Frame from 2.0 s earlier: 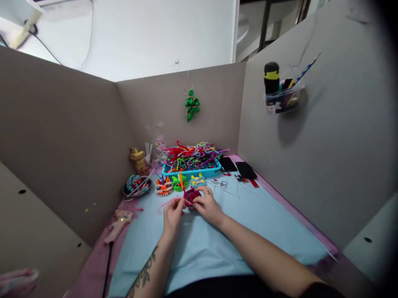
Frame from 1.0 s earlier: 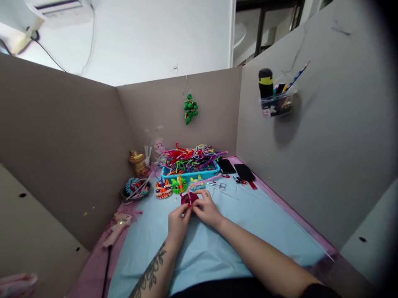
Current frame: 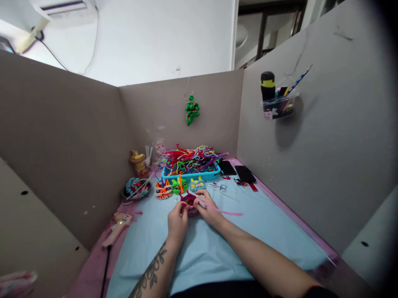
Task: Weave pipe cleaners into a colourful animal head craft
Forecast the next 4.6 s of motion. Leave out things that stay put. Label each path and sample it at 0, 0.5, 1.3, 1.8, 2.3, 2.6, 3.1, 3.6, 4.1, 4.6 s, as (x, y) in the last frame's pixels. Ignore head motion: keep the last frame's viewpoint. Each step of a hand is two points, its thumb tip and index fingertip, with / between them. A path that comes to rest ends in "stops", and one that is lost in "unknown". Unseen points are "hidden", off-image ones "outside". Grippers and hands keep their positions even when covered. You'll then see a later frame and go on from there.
pink pipe cleaner: (219, 211) (221, 206) (213, 229) (194, 247) (200, 246) (202, 245) (203, 244) (182, 245) (170, 196) (173, 204)
left hand: (187, 206)/(189, 207) (192, 208)/(192, 209) (188, 206)/(188, 207) (189, 206)/(186, 208) (187, 206)/(187, 205) (189, 207)/(190, 205) (195, 209)/(189, 207) (191, 207)/(187, 204) (180, 201)/(174, 190) (190, 207)/(191, 209)
right hand: (195, 203)/(194, 206) (196, 203)/(194, 205) (193, 208)/(192, 209) (190, 213)/(187, 215) (194, 208)/(188, 202) (194, 207)/(190, 207) (196, 204)/(194, 206) (196, 204)/(195, 207) (199, 201)/(198, 204) (196, 205)/(194, 207)

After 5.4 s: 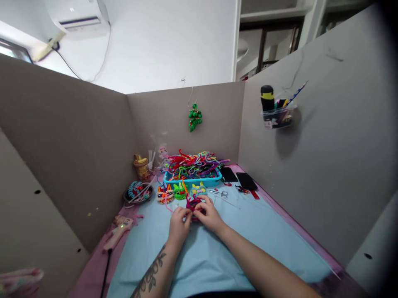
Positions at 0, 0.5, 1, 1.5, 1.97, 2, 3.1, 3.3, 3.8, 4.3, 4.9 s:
pink pipe cleaner: (172, 210) (173, 207) (174, 210) (172, 208) (172, 208) (172, 207) (174, 208) (174, 208) (173, 209) (179, 205) (183, 197)
left hand: (191, 212)/(193, 215) (193, 215)/(195, 218) (191, 213)/(191, 217) (190, 212)/(192, 212) (190, 212)/(191, 217) (190, 212)/(191, 218) (191, 213)/(192, 212) stops

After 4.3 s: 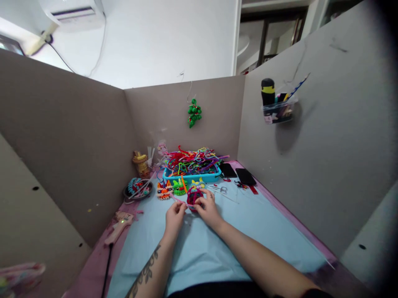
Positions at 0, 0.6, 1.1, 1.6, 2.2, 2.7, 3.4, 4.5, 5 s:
pink pipe cleaner: (178, 200) (182, 193) (188, 192) (191, 196) (207, 195) (208, 193) (210, 204) (194, 239) (195, 242)
left hand: (186, 203)/(186, 205) (189, 208)/(189, 206) (191, 210)/(192, 207) (193, 211)/(196, 210) (193, 210)/(194, 212) (193, 209)/(194, 210) (186, 205)/(188, 206) (192, 209)/(187, 206) (194, 211)/(191, 210)
right hand: (196, 204)/(195, 206) (194, 207)/(193, 208) (193, 209)/(192, 211) (196, 204)/(192, 203) (198, 202)/(197, 202) (199, 201)/(199, 204) (196, 212)/(189, 211) (197, 206)/(194, 209) (196, 206)/(196, 209)

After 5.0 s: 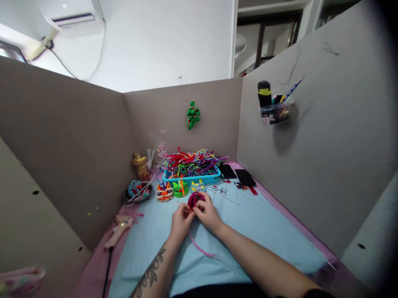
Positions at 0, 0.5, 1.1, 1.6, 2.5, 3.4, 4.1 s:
pink pipe cleaner: (196, 244) (195, 245) (178, 219) (177, 203) (167, 215) (173, 208) (167, 210)
left hand: (194, 212)/(191, 212) (194, 213)/(191, 214) (183, 205)/(184, 202) (175, 201)/(176, 201) (189, 208)/(187, 204) (190, 213)/(191, 215) (188, 212)/(191, 210)
right hand: (196, 208)/(196, 211) (196, 209)/(195, 210) (203, 199)/(202, 202) (200, 204)/(199, 206) (197, 206)/(196, 206) (199, 207)/(198, 211) (195, 210)/(192, 207)

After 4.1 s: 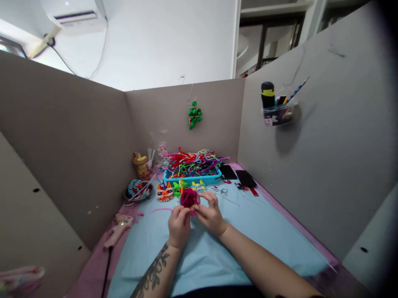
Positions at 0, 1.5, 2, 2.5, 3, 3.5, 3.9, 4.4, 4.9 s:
pink pipe cleaner: (168, 209) (184, 209) (186, 200) (189, 200) (194, 196) (197, 197) (200, 203) (204, 201) (204, 200)

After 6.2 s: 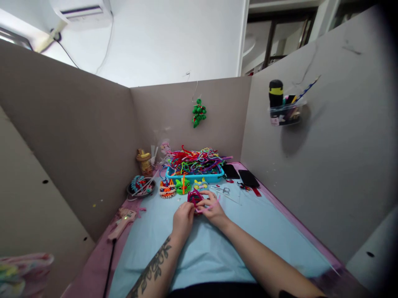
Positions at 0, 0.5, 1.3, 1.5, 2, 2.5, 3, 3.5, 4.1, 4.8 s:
pink pipe cleaner: (200, 209) (192, 220) (191, 209) (191, 208) (173, 227) (194, 209) (195, 207) hidden hidden hidden
left hand: (194, 208)/(197, 210) (193, 207)/(194, 204) (193, 208)/(194, 209) (192, 208)/(194, 210) (194, 209)/(195, 210) (193, 209)/(195, 211) (190, 206)/(191, 202) (190, 205)/(192, 212) (193, 207)/(195, 210) (192, 209)/(195, 211)

